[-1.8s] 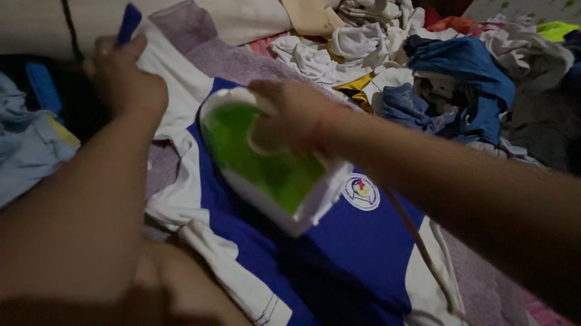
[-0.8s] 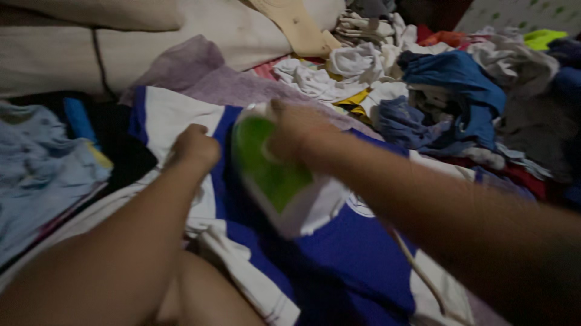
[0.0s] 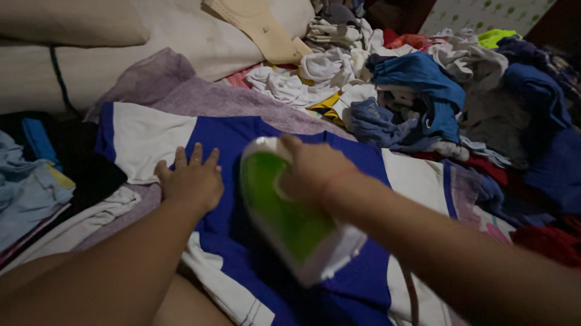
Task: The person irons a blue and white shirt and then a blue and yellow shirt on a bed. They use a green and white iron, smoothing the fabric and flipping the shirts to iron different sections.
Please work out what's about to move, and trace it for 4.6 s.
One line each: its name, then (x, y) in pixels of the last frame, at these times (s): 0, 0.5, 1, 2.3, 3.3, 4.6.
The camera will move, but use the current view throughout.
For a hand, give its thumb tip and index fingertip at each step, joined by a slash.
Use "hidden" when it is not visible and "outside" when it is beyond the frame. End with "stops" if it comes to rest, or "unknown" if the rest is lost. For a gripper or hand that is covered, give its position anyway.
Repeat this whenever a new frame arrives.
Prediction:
green and white iron: (292, 213) (297, 197) (312, 195) (350, 198) (435, 239) (568, 242)
blue and white shirt: (254, 249) (254, 249) (254, 249) (254, 249) (254, 249) (381, 238)
left hand: (216, 170)/(214, 149) (217, 172)/(215, 150) (253, 180)/(248, 156) (258, 185)/(252, 159) (260, 186)/(255, 161) (402, 131)/(405, 118)
right hand: (288, 183)/(286, 137) (292, 171)/(290, 124) (305, 166)/(307, 123) (343, 171)/(350, 124) (413, 223)/(396, 171) (382, 284)/(373, 267)

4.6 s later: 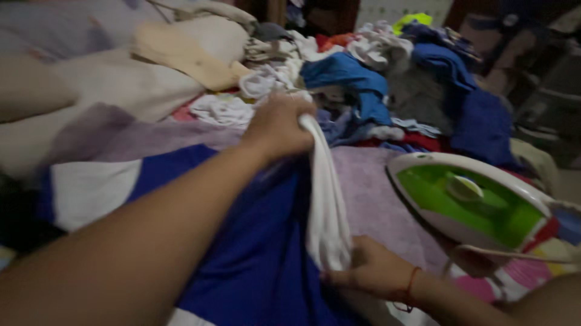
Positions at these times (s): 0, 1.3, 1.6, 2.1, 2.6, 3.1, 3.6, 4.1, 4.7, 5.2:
blue and white shirt: (259, 235) (222, 181) (339, 215) (258, 243) (266, 205) (267, 226) (272, 254) stops
left hand: (308, 132)/(310, 119) (216, 92)/(225, 102) (272, 183)/(308, 195) (173, 202)/(182, 190) (165, 148)/(132, 134) (258, 272)/(234, 229) (161, 313)/(192, 297) (290, 227)/(275, 200) (223, 230)/(198, 210) (226, 233)/(209, 212)
right hand: (325, 275)/(320, 260) (272, 193)/(256, 194) (353, 159)/(352, 160) (333, 193)/(352, 192) (354, 138)/(358, 138) (323, 299)/(313, 250) (426, 224)/(417, 205) (297, 234)/(287, 199) (387, 203)/(387, 185) (398, 181)/(399, 162)

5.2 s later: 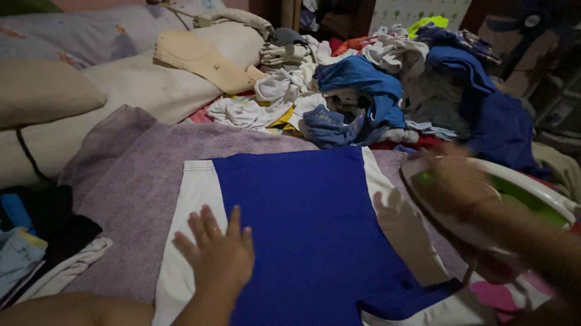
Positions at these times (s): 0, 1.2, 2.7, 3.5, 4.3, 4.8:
green and white iron: (490, 204) (423, 235) (356, 206) (319, 187) (304, 199) (310, 230)
left hand: (246, 228)/(231, 208) (310, 238)/(294, 211) (294, 229)/(280, 212) (291, 226)/(274, 212) (258, 240)/(238, 216) (237, 248)/(232, 233)
right hand: (418, 184)/(420, 164) (401, 191)/(418, 212) (335, 160)/(348, 168) (299, 143)/(317, 143) (286, 159)/(300, 139) (293, 177)/(298, 179)

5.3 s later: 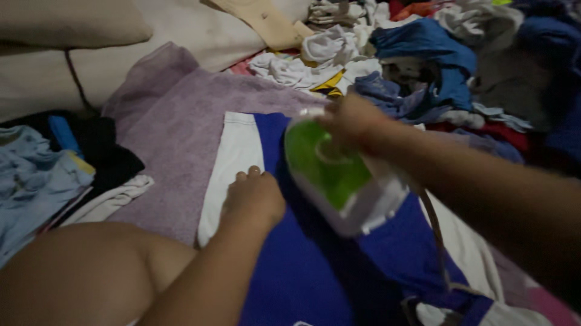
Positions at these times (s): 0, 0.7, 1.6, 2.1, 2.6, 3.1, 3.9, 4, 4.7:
green and white iron: (340, 172) (365, 236) (340, 221) (296, 161) (316, 215) (275, 155) (284, 181) (278, 166) (311, 212)
left hand: (270, 192)/(265, 183) (247, 180)/(238, 163) (214, 160)/(212, 162) (217, 161)/(215, 166) (218, 160)/(215, 164) (219, 164)/(217, 165) (221, 165)/(218, 163) (222, 166)/(220, 164) (235, 167)/(218, 159)
right hand: (325, 139)/(326, 123) (336, 171)/(341, 159) (316, 167)/(309, 154) (272, 112)/(280, 107) (288, 170)/(279, 150) (248, 108)/(257, 104) (256, 136)/(266, 127) (251, 121)/(259, 109) (282, 156)/(286, 145)

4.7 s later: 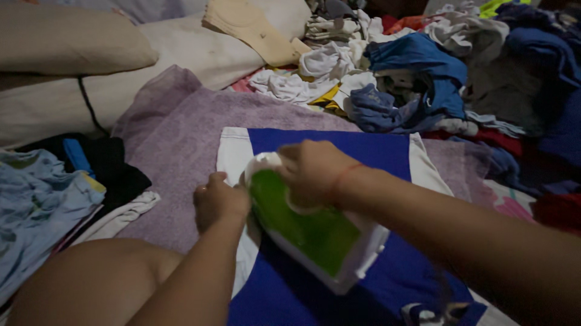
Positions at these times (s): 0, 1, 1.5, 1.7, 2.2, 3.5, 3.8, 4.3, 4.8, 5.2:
green and white iron: (310, 225) (367, 233) (334, 175) (360, 201) (384, 210) (396, 171) (425, 199) (437, 196) (465, 197) (536, 203)
left hand: (237, 184)/(221, 176) (286, 195)/(279, 175) (292, 199)/(275, 175) (295, 200)/(278, 175) (302, 204)/(290, 179) (307, 203)/(294, 178) stops
right hand: (280, 172)/(284, 161) (334, 172)/(342, 170) (319, 132)/(327, 127) (350, 168)/(352, 156) (368, 164)/(376, 158) (378, 122)/(385, 124) (404, 156)/(404, 146) (412, 163)/(425, 151) (435, 149)/(434, 141) (516, 168)/(517, 147)

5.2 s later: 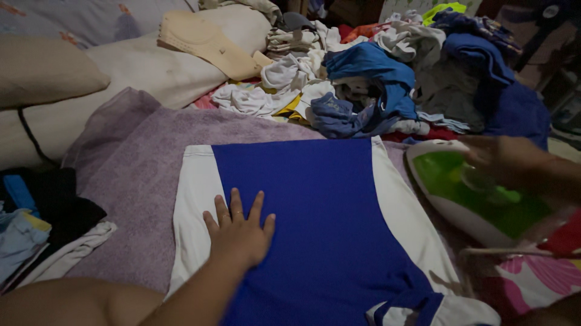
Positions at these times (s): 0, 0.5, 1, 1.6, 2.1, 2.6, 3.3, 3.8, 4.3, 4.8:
green and white iron: (477, 195) (499, 185) stops
blue and white shirt: (309, 235) (303, 239) (239, 225) outside outside outside hidden hidden hidden (20, 190)
blue and yellow shirt: (519, 113) (519, 113) (519, 113) (519, 113) (519, 113) (519, 113) (519, 113) (524, 112) (492, 117) (406, 65)
left hand: (273, 216)/(259, 191) (252, 291)/(209, 224) (174, 159)/(184, 127) outside outside outside (286, 98)/(283, 88) (356, 115)/(359, 107) (375, 138)/(374, 119) (389, 57)/(346, 40)
right hand: (463, 162)/(463, 142) (418, 252)/(420, 241) (362, 166)/(356, 146) (37, 100)/(32, 91) (111, 196)/(101, 188) (140, 163)/(131, 159) (388, 97)/(383, 89) (473, 144)/(527, 129) (506, 98)/(505, 105) (417, 52)/(385, 54)

